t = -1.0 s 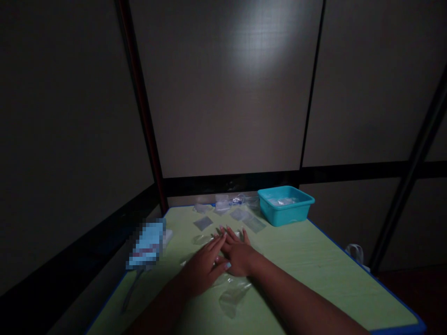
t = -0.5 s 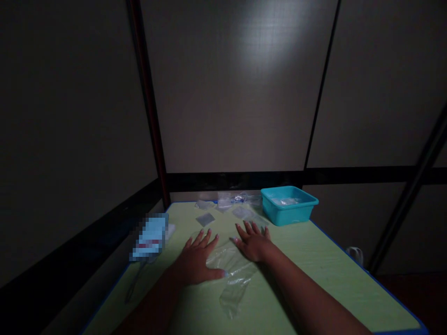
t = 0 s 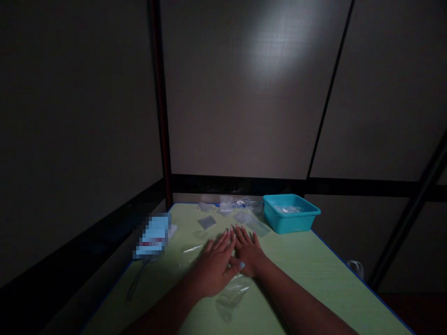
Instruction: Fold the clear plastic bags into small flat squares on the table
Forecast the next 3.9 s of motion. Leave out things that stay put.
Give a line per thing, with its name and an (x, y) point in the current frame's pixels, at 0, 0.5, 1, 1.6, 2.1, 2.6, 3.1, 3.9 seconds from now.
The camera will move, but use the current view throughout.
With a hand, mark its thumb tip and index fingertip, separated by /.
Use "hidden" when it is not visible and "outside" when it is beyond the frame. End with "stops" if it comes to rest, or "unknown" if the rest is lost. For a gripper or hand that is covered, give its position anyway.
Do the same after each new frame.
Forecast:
left hand: (241, 263)/(237, 237) (251, 258)/(244, 237) (217, 255)/(206, 235) (248, 249)/(240, 234) (215, 247)/(208, 231) (261, 254)/(250, 236) (245, 262)/(231, 244) (255, 256)/(237, 237)
right hand: (229, 253)/(231, 230) (242, 251)/(238, 235) (239, 253)/(239, 234) (244, 250)/(241, 234) (240, 252)/(240, 234) (245, 254)/(242, 234) (245, 246)/(243, 232) (246, 248)/(243, 231)

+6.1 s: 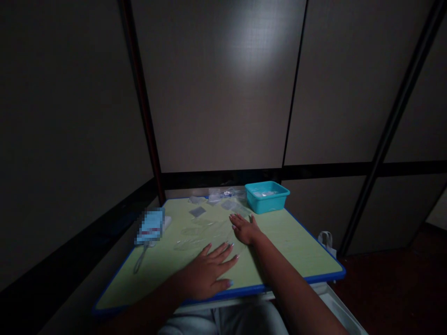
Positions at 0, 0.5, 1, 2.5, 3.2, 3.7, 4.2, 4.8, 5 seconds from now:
left hand: (231, 286)/(239, 260) (220, 262)/(211, 232) (222, 272)/(213, 237) (224, 275)/(215, 238) (222, 264)/(213, 234) (250, 236)/(246, 223) (216, 226)/(216, 217) (221, 285)/(222, 259) (219, 303)/(222, 269)
right hand: (234, 227)/(229, 217) (232, 219)/(231, 207) (218, 246)/(220, 230) (215, 241)/(216, 225) (237, 238)/(237, 224) (240, 241)/(241, 225) (238, 239)/(242, 223) (246, 231)/(244, 221) (248, 232)/(242, 224)

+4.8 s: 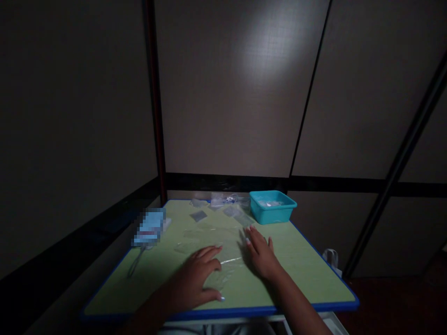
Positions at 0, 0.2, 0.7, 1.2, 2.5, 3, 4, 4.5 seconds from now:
left hand: (220, 302)/(222, 272) (216, 322)/(222, 283) (210, 321)/(224, 303) (209, 265)/(209, 275) outside/(227, 268) (230, 328)/(229, 266) (219, 280)/(213, 252) (210, 271)/(205, 247)
right hand: (249, 242)/(247, 231) (250, 243)/(245, 234) (253, 271)/(244, 255) (250, 290)/(244, 265) (229, 289)/(224, 262) (239, 287)/(248, 259) stops

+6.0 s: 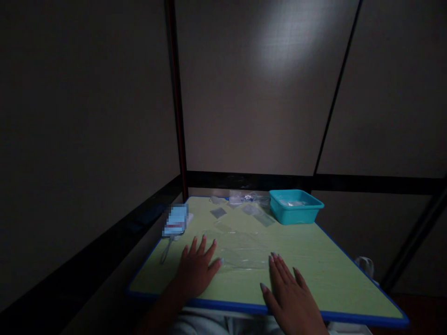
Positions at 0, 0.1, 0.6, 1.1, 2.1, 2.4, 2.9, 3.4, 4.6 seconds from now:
left hand: (221, 262)/(217, 242) (230, 263)/(223, 240) (268, 275)/(264, 253) (219, 257)/(217, 237) (225, 253)/(224, 234) (222, 225)/(220, 219) (222, 224)/(218, 219) (219, 221)/(218, 221) (228, 239)/(230, 227)
right hand: (264, 287)/(271, 259) (265, 287)/(271, 259) (266, 287)/(269, 261) (265, 288)/(270, 259) (260, 278)/(260, 254) (256, 231)/(256, 229) (248, 217)/(243, 225) (251, 215)/(246, 220) (239, 236)/(233, 223)

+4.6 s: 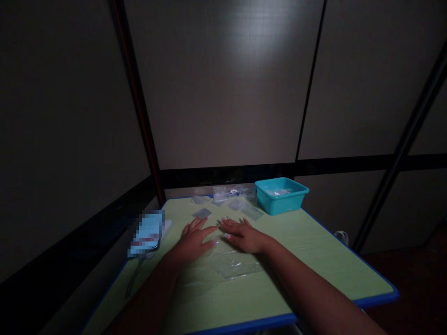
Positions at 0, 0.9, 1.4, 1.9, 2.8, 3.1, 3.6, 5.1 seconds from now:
left hand: (214, 242)/(216, 227) (244, 240)/(236, 223) (236, 246)/(220, 232) unknown
right hand: (228, 238)/(219, 224) (227, 249)/(218, 231) (229, 239)/(220, 225) (228, 239)/(221, 223) (228, 239)/(222, 225) (228, 241)/(223, 222) (244, 258)/(240, 238) (242, 238)/(241, 223)

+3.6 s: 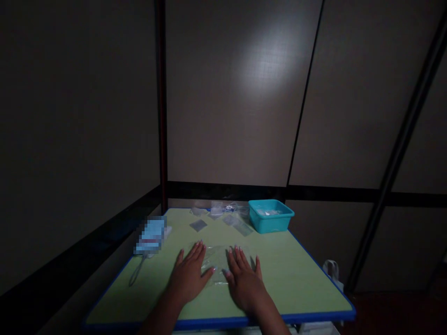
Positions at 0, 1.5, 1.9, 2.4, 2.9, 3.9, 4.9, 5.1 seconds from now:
left hand: (211, 269)/(207, 247) (217, 271)/(215, 251) (217, 274)/(215, 251) (218, 271)/(214, 247) (229, 257)/(221, 241) unknown
right hand: (230, 268)/(229, 250) (231, 251)/(232, 238) (225, 257)/(224, 240) (234, 259)/(232, 245) (233, 259)/(232, 245) unknown

